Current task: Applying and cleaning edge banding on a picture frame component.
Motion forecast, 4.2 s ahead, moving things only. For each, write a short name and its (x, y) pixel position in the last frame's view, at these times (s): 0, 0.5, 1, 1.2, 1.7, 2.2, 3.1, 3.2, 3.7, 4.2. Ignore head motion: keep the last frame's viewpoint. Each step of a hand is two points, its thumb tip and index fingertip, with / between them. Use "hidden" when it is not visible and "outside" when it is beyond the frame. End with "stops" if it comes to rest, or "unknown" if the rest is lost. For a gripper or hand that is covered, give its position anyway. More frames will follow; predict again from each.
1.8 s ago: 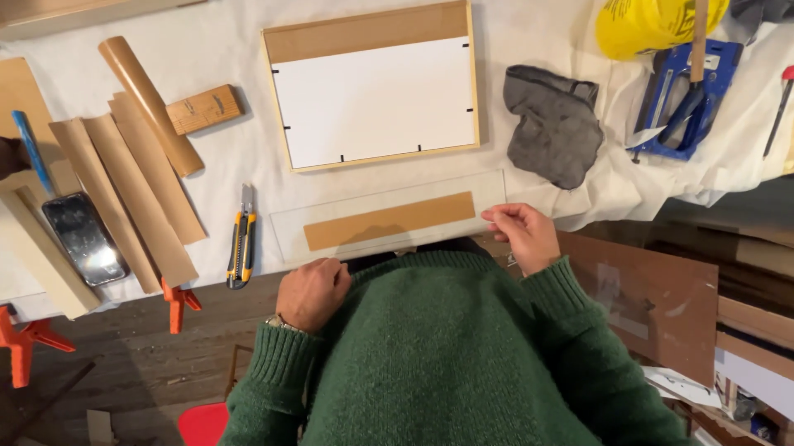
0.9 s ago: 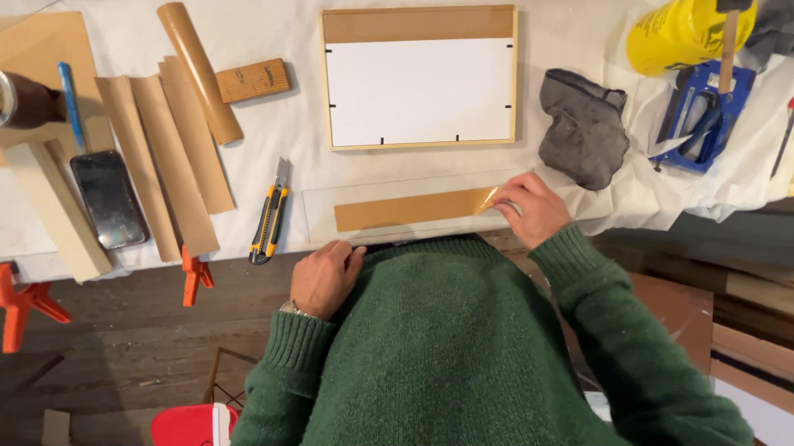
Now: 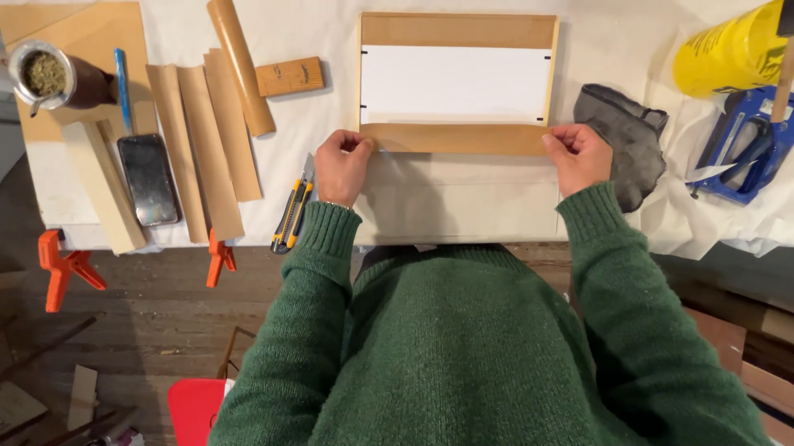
left hand: (368, 140)/(365, 142) (369, 139)/(363, 142) (418, 193)/(404, 150) (437, 196)/(408, 143) (429, 188)/(395, 140) (441, 195)/(407, 145) (441, 184)/(408, 139) (452, 190)/(422, 141) (508, 236)/(520, 182) (489, 211)/(496, 157)

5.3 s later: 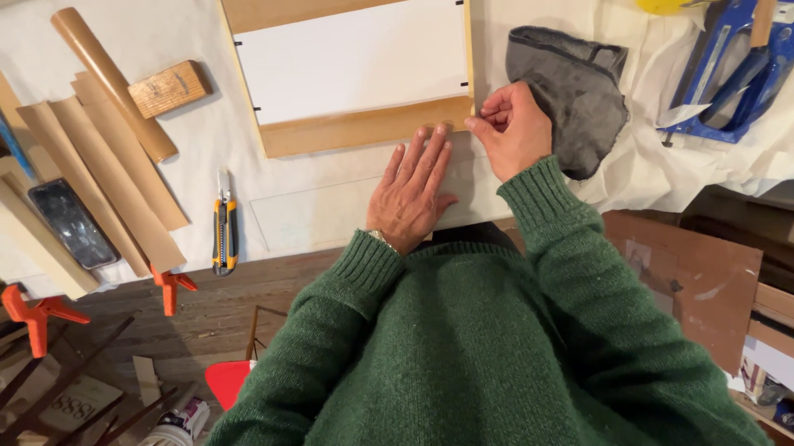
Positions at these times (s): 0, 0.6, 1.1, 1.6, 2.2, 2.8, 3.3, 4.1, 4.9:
gray cloth: (571, 97) (571, 97) (571, 97) (571, 97) (571, 97) (571, 97) (563, 105) (538, 259) (395, 134)
left hand: (453, 200)/(445, 140) (289, 211)/(243, 178) (262, 142)/(262, 149) (263, 140)/(266, 145) (258, 141)/(261, 151) (251, 155)/(254, 167) (370, 167)/(369, 163) (524, 317)/(514, 295) (264, 142)/(271, 153)
right hand: (468, 120)/(491, 107) (482, 116)/(500, 108) (416, 143)/(421, 142) (279, 165)/(278, 161) (387, 152)/(393, 150) (559, 139)/(598, 111) (583, 89)/(608, 71) (534, 273)/(525, 239) (387, 177)/(393, 139)

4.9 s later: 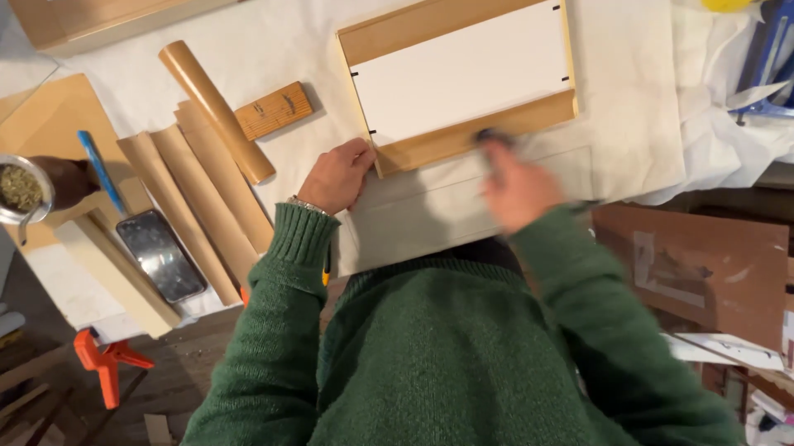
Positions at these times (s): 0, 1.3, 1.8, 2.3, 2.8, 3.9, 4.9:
gray cloth: (493, 140) (538, 118) (549, 131) (489, 137) (401, 179) (527, 120) (714, 106)
left hand: (370, 155)/(370, 166) (359, 150)/(357, 170) (359, 148)/(356, 168) (361, 147)/(360, 168) (360, 143)/(359, 169) (356, 144)/(351, 169) (337, 110)/(327, 95)
right hand: (486, 182)/(489, 145) (529, 140)/(537, 107) (543, 128)/(556, 93) (462, 157)/(466, 125) (393, 204)/(398, 173) (544, 142)/(538, 121) (589, 59)/(600, 9)

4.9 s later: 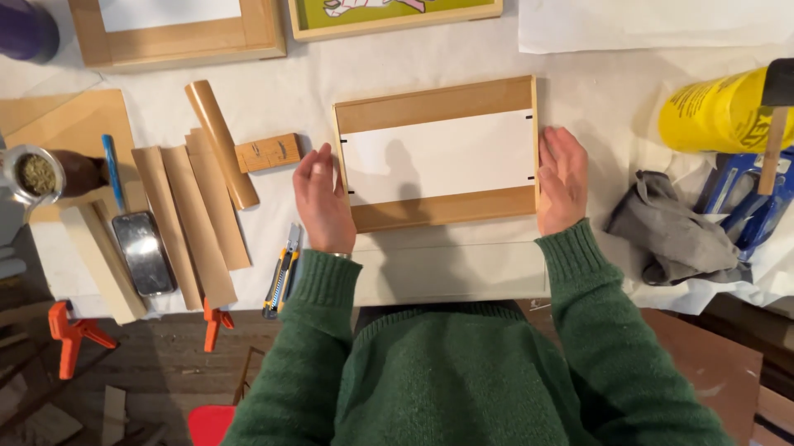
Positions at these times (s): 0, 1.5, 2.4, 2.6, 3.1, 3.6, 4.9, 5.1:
long brown paper tape strip: (444, 208) (454, 144) (451, 130) (444, 139) (426, 162) stops
wooden picture frame: (438, 155) (407, 148) (402, 134) (395, 142) (374, 161) stops
short brown paper tape strip: (221, 201) (221, 201) (221, 201) (221, 201) (221, 201) (206, 203) (394, 277) (394, 277)
left hand: (318, 166)/(317, 149) (379, 245)/(386, 238) (381, 242)/(388, 225) (381, 249)/(387, 231) (305, 339)/(311, 331) (217, 361)/(234, 343) (258, 312)/(266, 298) (272, 309)/(286, 299)
right hand: (544, 172)/(563, 131) (460, 158)/(479, 106) (478, 179)/(490, 139) (479, 183)/(495, 145) (302, 269)/(284, 249) (226, 274)/(223, 272) (560, 267)/(592, 267) (672, 219)/(724, 224)

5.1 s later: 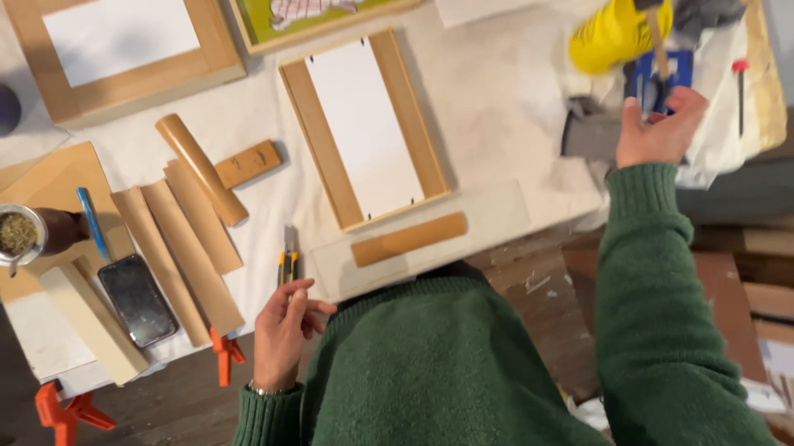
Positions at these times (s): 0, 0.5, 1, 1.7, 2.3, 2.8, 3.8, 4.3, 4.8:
foam brush with wooden handle: (656, 40) outside (654, 3) (505, 194) (450, 236) (513, 211) (440, 225) (441, 248) (430, 244)
left hand: (302, 292)/(312, 284) (356, 266)/(358, 260) (386, 274)/(381, 265) (367, 285)/(373, 279) (362, 281)/(364, 273) (358, 281)/(362, 273) (357, 279)/(361, 273) (358, 299)/(362, 293) (344, 334)/(346, 329)
right hand: (628, 105)/(670, 92) (772, 8)/outside outside (536, 188)/(520, 187) (451, 234)/(456, 228) (510, 206)/(520, 212) (446, 217)/(450, 231) (437, 256)/(441, 250) (424, 252)/(429, 255)

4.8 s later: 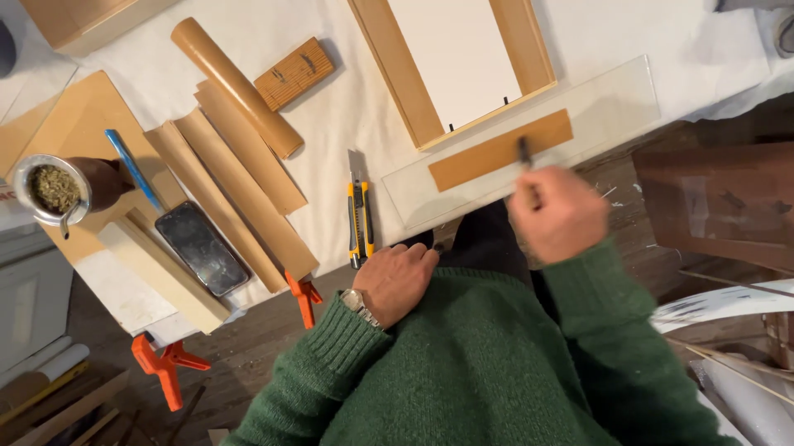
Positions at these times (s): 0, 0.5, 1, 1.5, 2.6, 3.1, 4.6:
short brown paper tape strip: (500, 150) (500, 150) (500, 150) (500, 150) (500, 150) (500, 150) (495, 173)
foam brush with wooden handle: (527, 167) (438, 196) (450, 187) (435, 202) outside outside hidden
left hand: (424, 273)/(425, 267) (419, 274)/(419, 271) (418, 271)/(418, 267) (419, 270)/(418, 268) (476, 244)/(467, 233) (522, 232)/(510, 224) (535, 238)/(521, 236)
right hand: (525, 178)/(533, 182) (449, 210)/(451, 204) (458, 191)/(448, 185) (440, 206)/(435, 199) outside outside (581, 151)/(572, 139)

